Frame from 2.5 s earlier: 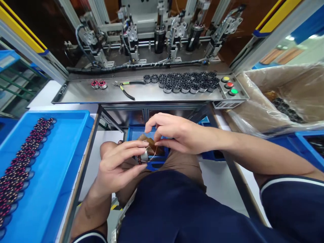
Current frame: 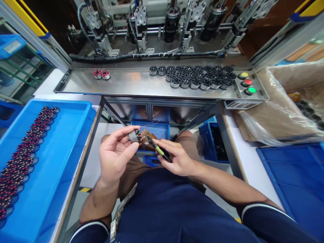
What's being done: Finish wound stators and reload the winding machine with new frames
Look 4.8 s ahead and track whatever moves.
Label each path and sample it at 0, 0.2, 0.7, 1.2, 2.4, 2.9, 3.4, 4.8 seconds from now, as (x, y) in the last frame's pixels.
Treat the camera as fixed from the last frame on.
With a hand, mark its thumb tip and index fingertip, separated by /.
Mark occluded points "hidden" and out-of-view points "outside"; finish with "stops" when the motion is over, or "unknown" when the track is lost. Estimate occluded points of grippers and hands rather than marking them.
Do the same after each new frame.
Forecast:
green and black cutting pliers: (158, 148) (157, 151) (155, 154) (154, 152) (161, 156) (155, 157) (154, 154) (150, 139)
round stator with red windings: (135, 136) (134, 137) (135, 140) (137, 142) (133, 139) (131, 142) (132, 141) (119, 146)
left hand: (139, 143)/(134, 128) (133, 139)/(131, 132) (136, 142)/(133, 137) (136, 145)/(135, 138) (134, 143)/(129, 134) (132, 147)/(123, 144) (132, 146)/(122, 140) (114, 154)/(111, 127)
right hand: (158, 155)/(150, 139) (158, 158)/(149, 140) (158, 159)/(146, 141) (157, 159)/(145, 139) (169, 173)/(149, 149) (162, 173)/(142, 150) (159, 164)/(144, 146) (151, 145)/(142, 128)

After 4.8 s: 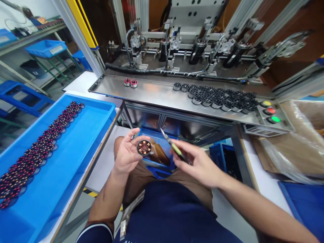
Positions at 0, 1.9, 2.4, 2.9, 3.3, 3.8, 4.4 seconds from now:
green and black cutting pliers: (174, 146) hidden hidden (154, 90) stops
round stator with red windings: (127, 83) hidden hidden hidden (165, 142) (159, 146) (161, 139)

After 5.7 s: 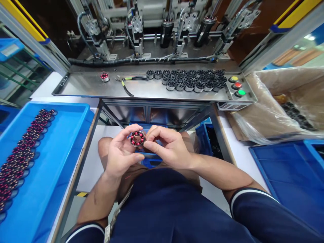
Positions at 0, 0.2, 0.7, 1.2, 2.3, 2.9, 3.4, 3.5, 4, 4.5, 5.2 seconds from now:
round stator with red windings: (138, 139) (136, 141) (133, 143) (129, 141) (128, 147) (128, 146) (134, 149) (133, 148) (130, 149) (130, 145) (129, 139)
left hand: (145, 153)/(138, 128) (146, 145)/(135, 129) (140, 144)/(133, 133) (136, 143)/(128, 129) (136, 152)/(133, 135) (137, 151)/(132, 134) (138, 157)/(141, 141) (136, 157)/(141, 141) (143, 153)/(130, 138) (144, 153)/(125, 137) (126, 145)/(134, 133)
right hand: (144, 144)/(150, 146) (147, 140)/(152, 144) (144, 136)/(148, 137) (136, 139)/(140, 135) (138, 150)/(136, 146) (139, 154)/(139, 148) (138, 164)/(135, 159) (140, 158)/(139, 156) (145, 153)/(141, 153) (139, 144)/(138, 150) (136, 135)/(135, 145)

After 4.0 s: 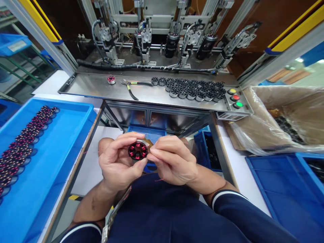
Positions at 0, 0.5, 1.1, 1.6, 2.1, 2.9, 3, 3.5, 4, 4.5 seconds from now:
round stator with red windings: (138, 150) (137, 146) (136, 140) (125, 148) (134, 144) (139, 147) (139, 147) (140, 146) (138, 145) (134, 149)
left hand: (149, 155)/(139, 139) (149, 155)/(132, 138) (133, 146)/(139, 135) (116, 162)/(120, 148) (125, 157)/(137, 137) (136, 152)/(140, 141) (136, 153)/(140, 141) (138, 153)/(140, 140) (141, 153)/(134, 141) (141, 155)/(130, 144)
right hand: (152, 154)/(149, 154) (147, 146)/(145, 151) (144, 137)/(142, 146) unknown

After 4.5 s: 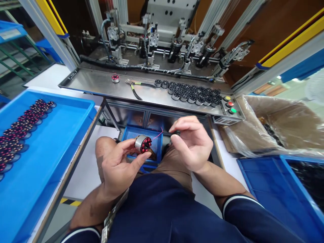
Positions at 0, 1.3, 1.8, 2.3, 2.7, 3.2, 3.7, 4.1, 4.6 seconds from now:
round stator with red windings: (143, 144) (146, 146) (143, 145) (150, 145) (152, 145) (155, 140) (159, 137) (159, 144) (162, 142)
left hand: (149, 151)/(138, 140) (148, 154)/(142, 143) (144, 152)/(139, 140) (147, 149)/(147, 141) (149, 148)/(150, 140) (152, 158)/(145, 138) (157, 147)/(152, 132) (152, 128)/(167, 152) (144, 128)/(162, 133)
right hand: (168, 135)/(174, 129) (154, 151)/(154, 154) (160, 153)/(168, 126) (161, 155)/(161, 141) (160, 150)/(159, 146) (162, 136)/(164, 142) (170, 135)/(170, 139) (169, 136)/(169, 142) (172, 133)/(170, 140)

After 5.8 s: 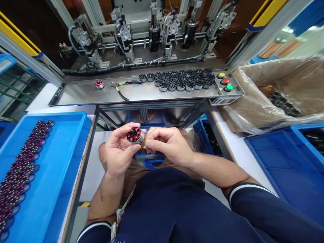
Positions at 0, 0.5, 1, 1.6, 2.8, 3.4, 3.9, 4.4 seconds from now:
round stator with red windings: (135, 136) (136, 139) (136, 140) (142, 138) (139, 146) (140, 140) stops
left hand: (141, 145)/(130, 129) (142, 146)/(129, 127) (144, 149)/(128, 128) (141, 146)/(140, 126) (134, 151)/(143, 134) (141, 143)/(140, 127) (147, 149)/(141, 135) (142, 149)/(136, 134)
right hand: (143, 144)/(149, 148) (151, 126)/(146, 127) (146, 132)/(139, 139) (145, 147)/(143, 143) (151, 147)/(153, 149) (142, 146)/(149, 142) (145, 141)/(152, 144) (146, 148)/(144, 148)

